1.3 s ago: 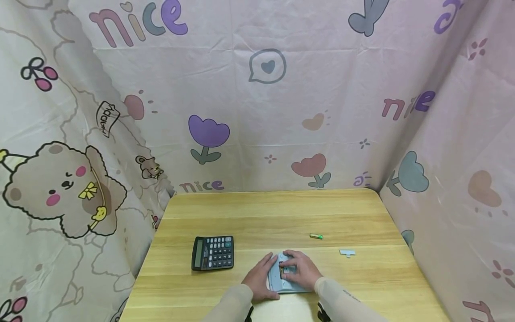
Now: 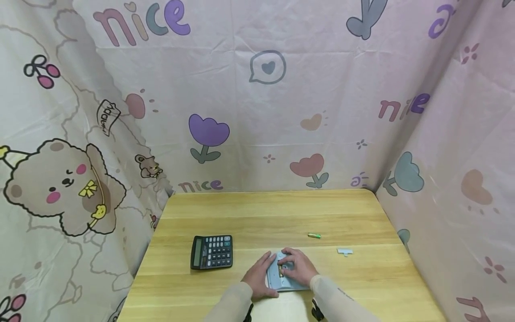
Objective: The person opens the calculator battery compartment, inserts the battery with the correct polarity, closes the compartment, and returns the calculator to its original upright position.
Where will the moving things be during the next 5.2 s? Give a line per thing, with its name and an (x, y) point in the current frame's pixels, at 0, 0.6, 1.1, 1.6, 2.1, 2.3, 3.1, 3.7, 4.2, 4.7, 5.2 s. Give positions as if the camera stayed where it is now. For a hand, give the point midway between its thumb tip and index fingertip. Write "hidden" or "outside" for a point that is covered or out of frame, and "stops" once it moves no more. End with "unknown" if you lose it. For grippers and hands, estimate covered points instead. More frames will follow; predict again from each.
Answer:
right hand: (275, 271) (274, 272) (274, 271) (276, 269) (292, 259) (300, 256) (331, 245) (344, 251) stops

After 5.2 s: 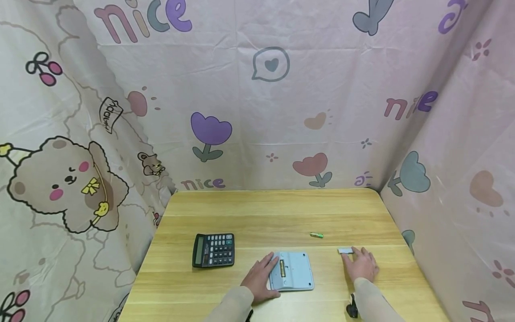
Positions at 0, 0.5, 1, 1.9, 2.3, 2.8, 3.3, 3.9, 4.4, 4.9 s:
light blue battery cover: (345, 250) (343, 249) (338, 247) (315, 248) (307, 249) (293, 254) (287, 261) (284, 268) stops
right hand: (345, 254) (342, 253) (337, 250) (313, 251) (305, 251) (291, 256) (284, 262) (280, 268) stops

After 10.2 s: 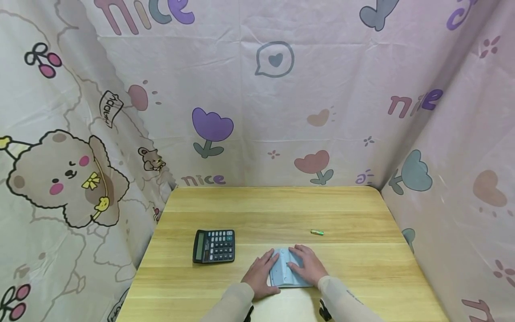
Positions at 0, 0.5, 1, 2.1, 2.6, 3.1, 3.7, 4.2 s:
light blue calculator: (291, 268) (291, 268) (291, 268) (291, 266) (289, 264) (290, 262) (291, 259) (293, 253)
light blue battery cover: (283, 265) (283, 265) (283, 265) (283, 262) (282, 260) (283, 257) (284, 255) (285, 250)
right hand: (285, 259) (285, 274) (285, 275) (285, 274) (287, 274) (291, 271) (292, 269) (293, 261)

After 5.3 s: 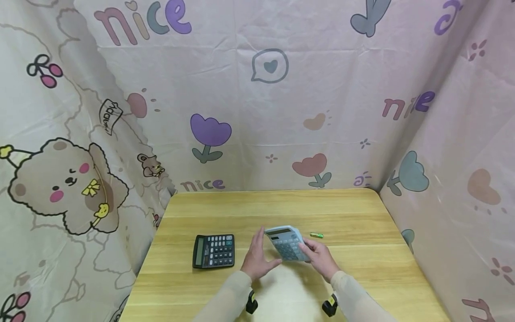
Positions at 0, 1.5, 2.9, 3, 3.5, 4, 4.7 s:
light blue calculator: (290, 245) (293, 252) (295, 254) stops
left hand: (267, 246) (276, 261) (281, 265) stops
right hand: (295, 243) (302, 249) (300, 262) stops

